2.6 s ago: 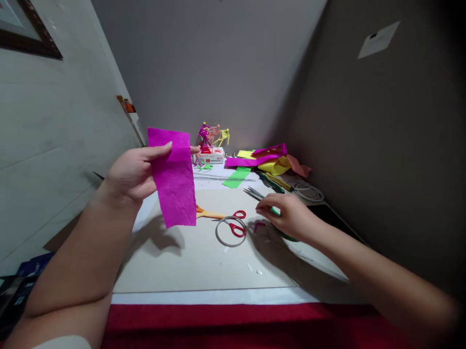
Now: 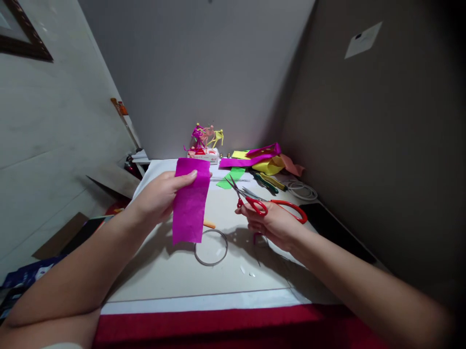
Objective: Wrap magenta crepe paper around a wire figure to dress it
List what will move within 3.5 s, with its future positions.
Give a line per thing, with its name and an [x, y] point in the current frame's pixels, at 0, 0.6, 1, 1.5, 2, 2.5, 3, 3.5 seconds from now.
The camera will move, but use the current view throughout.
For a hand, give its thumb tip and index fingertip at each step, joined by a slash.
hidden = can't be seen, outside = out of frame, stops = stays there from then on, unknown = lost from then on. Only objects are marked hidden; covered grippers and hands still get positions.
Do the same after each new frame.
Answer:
magenta crepe paper strip: [190, 201] [194, 206] [211, 233] [249, 250] [236, 242] [228, 229] [239, 212] [225, 213]
small red-handled scissors: [245, 199] [254, 206] [245, 191] [236, 207] [229, 204] [261, 187] [227, 286] [228, 266]
left hand: [202, 174]/[204, 177] [205, 179]/[208, 183] [216, 191]/[222, 187] [226, 214]/[223, 233] [224, 229]/[203, 241] [217, 214]/[204, 229] [213, 200]/[218, 207] [214, 198]/[215, 210]
right hand: [240, 208]/[237, 213] [246, 214]/[240, 213] [227, 201]/[236, 189] [238, 228]/[236, 206] [232, 222]/[228, 206] [248, 195]/[252, 189] [219, 318]/[219, 316] [219, 289]/[222, 292]

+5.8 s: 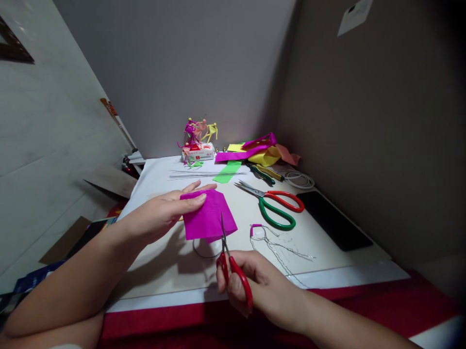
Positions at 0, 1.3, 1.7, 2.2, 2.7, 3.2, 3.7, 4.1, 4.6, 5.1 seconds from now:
magenta crepe paper strip: hidden [211, 232] [211, 234] [214, 233] [215, 228] [215, 229] [222, 226] [224, 228] [219, 229] [218, 230]
right hand: [219, 282]/[226, 293] [217, 292]/[228, 302] [225, 280]/[222, 310] [229, 281]/[227, 317] [226, 277]/[225, 308] [218, 276]/[229, 300] [216, 283]/[239, 295] [220, 284]/[243, 296] [218, 283]/[242, 295] [223, 284]/[239, 299]

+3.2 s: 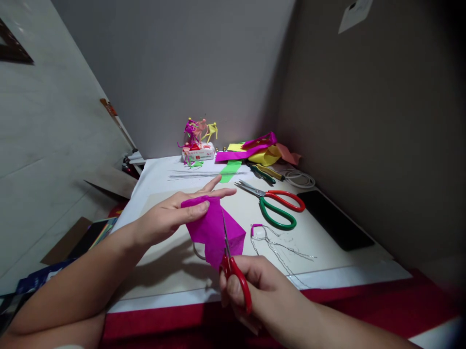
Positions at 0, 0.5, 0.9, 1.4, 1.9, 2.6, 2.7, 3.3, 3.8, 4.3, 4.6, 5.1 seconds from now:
magenta crepe paper strip: [216, 230] [223, 227] [225, 229] [220, 230] [219, 230] [214, 237] [213, 239] [216, 236] [211, 235] [210, 236] stops
left hand: [213, 208]/[234, 194] [215, 217]/[229, 214] [221, 213]/[228, 211] [217, 209]/[213, 228] [216, 210]/[214, 230] [216, 217]/[206, 239] [216, 217]/[208, 240] [216, 217]/[212, 239] [216, 214]/[229, 223] [214, 215]/[227, 225] stops
right hand: [220, 278]/[230, 302] [217, 285]/[240, 297] [221, 286]/[245, 298] [220, 284]/[243, 296] [224, 286]/[240, 300] [228, 294]/[241, 309] [229, 297]/[241, 312] [219, 302]/[246, 310] [219, 296]/[236, 306] [215, 279]/[232, 300] [214, 281]/[230, 302] [221, 270]/[233, 299]

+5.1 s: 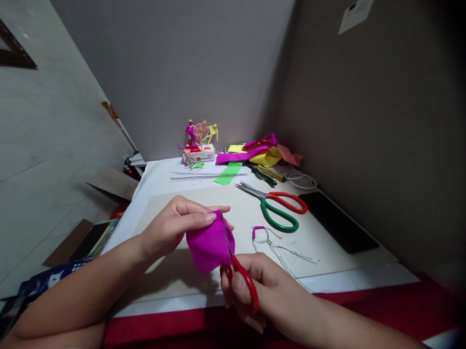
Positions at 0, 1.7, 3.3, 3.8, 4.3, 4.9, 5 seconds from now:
magenta crepe paper strip: [211, 242] [186, 198] [202, 223] [222, 206] stops
small magenta crepe paper square: hidden hidden [205, 202] [197, 198] [201, 209] [195, 213] [195, 211]
small red-handled scissors: [232, 260] [233, 216] [237, 203] [209, 243] [224, 223] [198, 256] [204, 253]
left hand: [217, 220]/[230, 231] [182, 172]/[176, 180] [209, 192]/[204, 195] [205, 187]/[205, 191] [210, 199]/[202, 211] [207, 207]/[194, 216] [207, 207]/[194, 214]
right hand: [223, 275]/[235, 304] [244, 221]/[248, 222] [245, 208]/[242, 204] [221, 233]/[217, 235] [232, 219]/[230, 221] [201, 238]/[198, 238] [191, 239]/[188, 237]

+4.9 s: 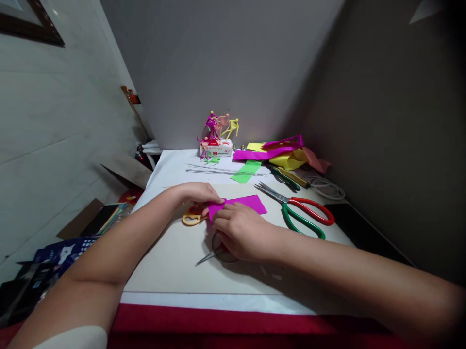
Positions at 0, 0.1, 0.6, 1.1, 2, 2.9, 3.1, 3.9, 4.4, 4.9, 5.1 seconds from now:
small magenta crepe paper square: [216, 209] [215, 207] [216, 208] [215, 203] [254, 219] [258, 233] [261, 242] [259, 223] [258, 220] [234, 188] [233, 188]
yellow-orange plastic scissors: [197, 217] [197, 217] [198, 229] [219, 214] [252, 208] stops
left hand: [228, 204]/[213, 211] [228, 204]/[213, 209] [228, 200]/[211, 210] [226, 200]/[213, 207] [257, 216]/[245, 231] [261, 219]/[254, 251] [259, 229]/[240, 249] [266, 230]/[251, 248] [268, 223]/[261, 240] [247, 193]/[239, 206] [245, 195]/[235, 207]
right hand: [221, 236]/[218, 235] [209, 235]/[206, 233] [184, 241]/[185, 242] [224, 232]/[219, 225] [271, 215]/[274, 205] [274, 252]/[269, 238] [276, 226]/[266, 205] [272, 223]/[272, 211] [274, 220]/[273, 213] [255, 247]/[244, 248] [239, 249]/[238, 253]

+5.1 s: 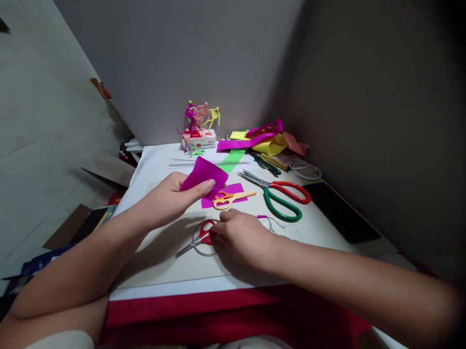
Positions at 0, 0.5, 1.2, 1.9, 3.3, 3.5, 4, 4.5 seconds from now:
small magenta crepe paper square: [205, 178] [190, 166] [202, 170] [219, 183] [219, 186] [219, 188] [219, 196] [221, 203]
small red-handled scissors: [200, 238] [196, 237] [258, 202] [266, 225] [267, 222] [265, 222] [265, 224] [266, 231]
coiled wire ring: [209, 238] [208, 237] [219, 227] stops
left hand: [216, 184]/[210, 197] [202, 170]/[212, 166] [210, 171]/[229, 170] [223, 185]/[244, 203] [224, 189]/[242, 210] [226, 191]/[244, 211] [231, 203]/[247, 220] [232, 212]/[252, 221]
right hand: [220, 237]/[220, 241] [214, 230]/[210, 230] [262, 213]/[258, 224] [293, 219]/[285, 254] [299, 224]/[288, 257] [291, 220]/[286, 255] [304, 217]/[289, 259] [308, 224]/[299, 269]

